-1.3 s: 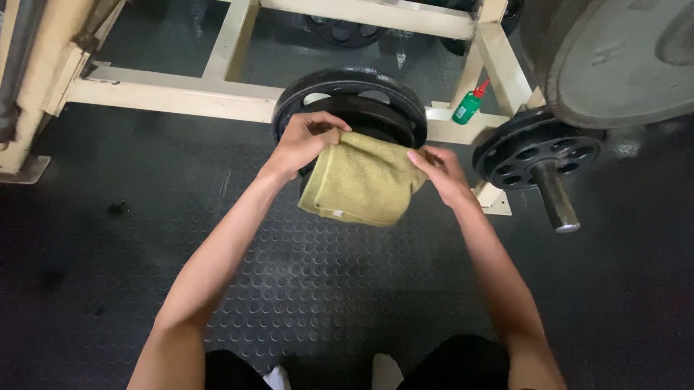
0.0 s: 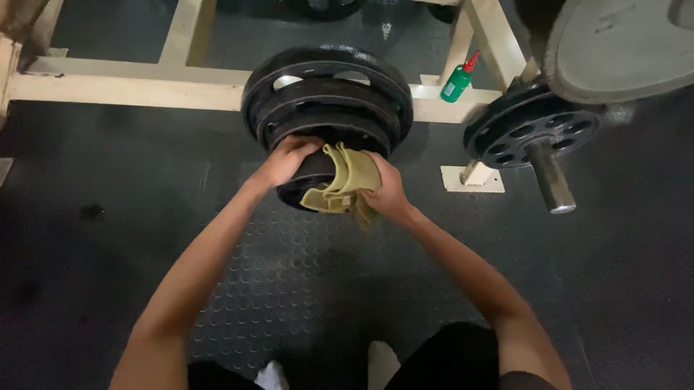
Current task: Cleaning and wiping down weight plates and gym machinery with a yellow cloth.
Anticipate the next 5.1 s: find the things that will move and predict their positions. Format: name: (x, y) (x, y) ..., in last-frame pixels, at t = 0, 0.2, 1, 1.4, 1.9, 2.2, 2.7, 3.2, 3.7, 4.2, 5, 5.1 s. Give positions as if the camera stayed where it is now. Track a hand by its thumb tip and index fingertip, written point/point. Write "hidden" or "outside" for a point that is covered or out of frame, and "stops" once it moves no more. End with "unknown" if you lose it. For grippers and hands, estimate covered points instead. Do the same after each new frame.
yellow cloth: (347, 182) (351, 186) (335, 183) (342, 188) (359, 193) (358, 203) (359, 213) (367, 200) (342, 194) (362, 200) (348, 179) (350, 180)
left hand: (315, 146)/(325, 145) (325, 141)/(331, 145) (331, 134)/(329, 158) (331, 132)/(326, 161) (364, 139)/(354, 158) (365, 149)/(357, 158) (366, 153)/(358, 160) (364, 148)/(358, 156) (338, 126)/(349, 144) (351, 134)/(354, 156) (349, 132)/(337, 166) (351, 133)/(335, 166)
right hand: (353, 183)/(356, 153) (357, 174)/(366, 158) (326, 188)/(343, 152) (335, 190)/(334, 156) (368, 187)/(371, 167) (367, 193)/(364, 183) (366, 206)/(364, 174) (371, 195)/(376, 168) (330, 197)/(342, 156) (362, 189)/(374, 160) (335, 197)/(344, 146) (334, 187)/(355, 149)

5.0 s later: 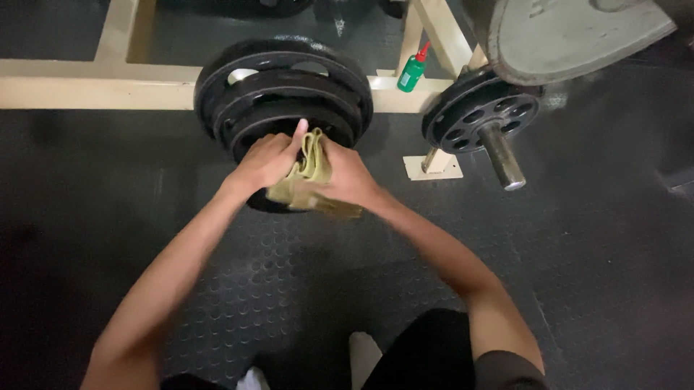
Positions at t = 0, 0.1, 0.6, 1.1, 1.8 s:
left hand: (304, 124)/(295, 160) (306, 125)/(293, 161) (305, 130)/(301, 150) (292, 147)/(292, 120) (285, 121)/(291, 147)
right hand: (295, 193)/(300, 139) (294, 182)/(312, 141) (300, 182)/(319, 139) (314, 148)/(327, 127) (308, 185)/(310, 153)

